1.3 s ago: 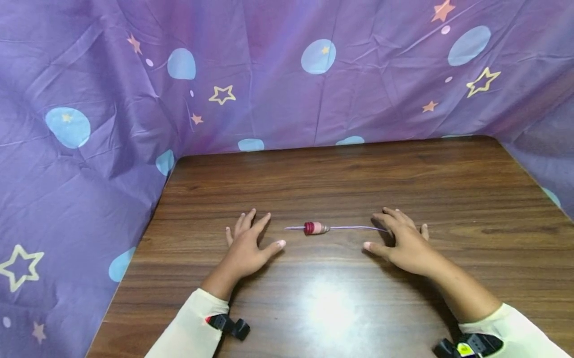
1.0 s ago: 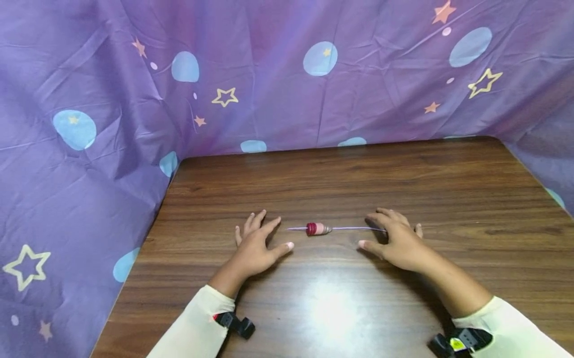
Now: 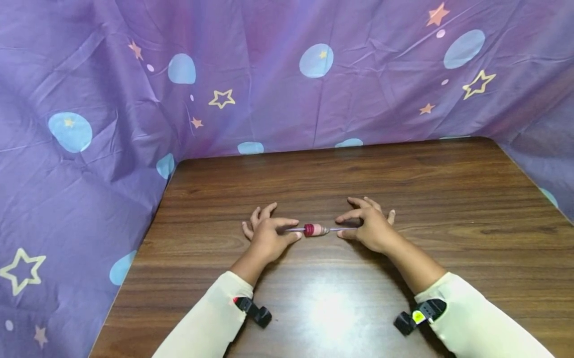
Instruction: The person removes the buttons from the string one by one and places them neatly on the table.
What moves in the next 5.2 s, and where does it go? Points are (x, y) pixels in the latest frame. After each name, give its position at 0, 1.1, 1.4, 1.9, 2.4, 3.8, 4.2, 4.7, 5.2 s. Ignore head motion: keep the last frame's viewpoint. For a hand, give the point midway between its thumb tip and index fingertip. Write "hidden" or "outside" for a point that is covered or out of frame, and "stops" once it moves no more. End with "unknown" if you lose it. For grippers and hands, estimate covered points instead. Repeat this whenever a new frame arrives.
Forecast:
dark red button: (306, 230) (305, 231) (304, 232) (305, 227) (305, 225) (316, 230) (317, 228) stops
right hand: (344, 227) (344, 232) (344, 226) (340, 218) (341, 219) (324, 232) (325, 229) stops

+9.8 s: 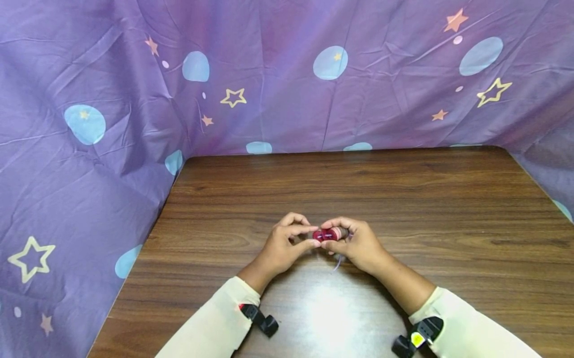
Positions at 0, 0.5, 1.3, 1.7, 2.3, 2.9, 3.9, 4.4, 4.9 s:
dark red button: (317, 235) (317, 234) (317, 234) (316, 233) (316, 232) (315, 232) (308, 226) (302, 221) (298, 218)
dark red button: (326, 235) (327, 233) hidden hidden hidden hidden hidden hidden (336, 225)
left hand: (326, 235) (325, 235) (325, 233) (324, 233) (324, 231) (323, 231) (317, 226) (310, 222) (306, 218)
right hand: (330, 236) (330, 233) (332, 235) (329, 232) (332, 235) (333, 234) (336, 230) stops

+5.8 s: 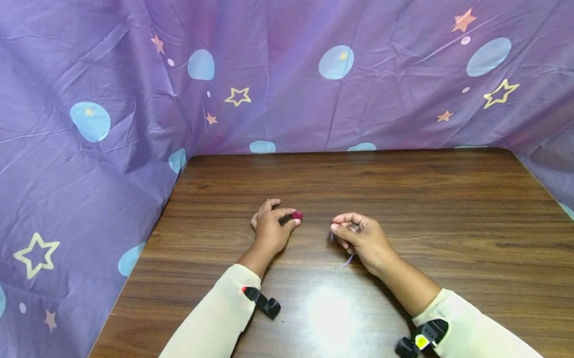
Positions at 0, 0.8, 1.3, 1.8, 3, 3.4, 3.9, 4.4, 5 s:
dark red button: (337, 224) (334, 226) (334, 226) (332, 225) (330, 226) (330, 226) (326, 228) stops
left hand: (306, 215) (305, 214) (305, 215) (305, 214) (323, 221) (328, 226) (331, 229) stops

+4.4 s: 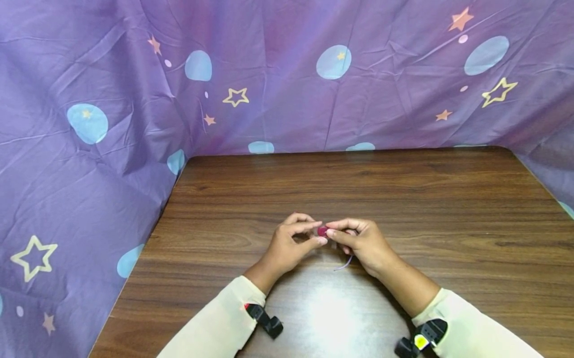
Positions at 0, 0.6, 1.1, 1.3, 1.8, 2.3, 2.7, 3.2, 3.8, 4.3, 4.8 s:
purple string with threaded buttons: (341, 235) (342, 235) (342, 232) (344, 231) (347, 229) (351, 227) (354, 224) (355, 223) (357, 223) (356, 220) (353, 219)
dark red button: (323, 231) (322, 231) (318, 230) (318, 229) (319, 229) (317, 228) (315, 226) (311, 221) (313, 218) (316, 216) (318, 215)
left hand: (330, 231) (330, 233) (328, 231) (327, 230) (327, 230) (326, 228) (323, 226) (319, 221) (321, 220) (324, 216) (326, 215)
right hand: (333, 230) (335, 231) (334, 232) (335, 231) (338, 230) (341, 225) (345, 221) (345, 220) (351, 220) stops

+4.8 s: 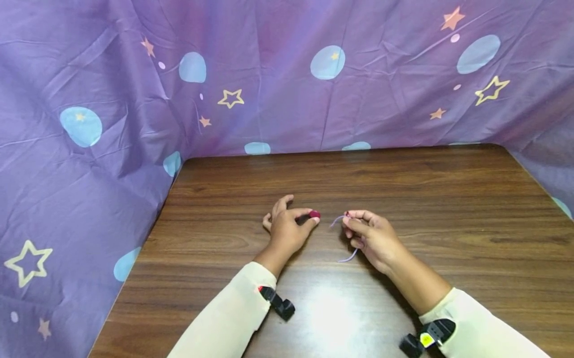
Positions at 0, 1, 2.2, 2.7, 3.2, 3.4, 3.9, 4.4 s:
purple string with threaded buttons: (349, 219) (345, 236) stops
right hand: (350, 218) (350, 235) (347, 239) (347, 239) (347, 238) (347, 237) (348, 235) (351, 235)

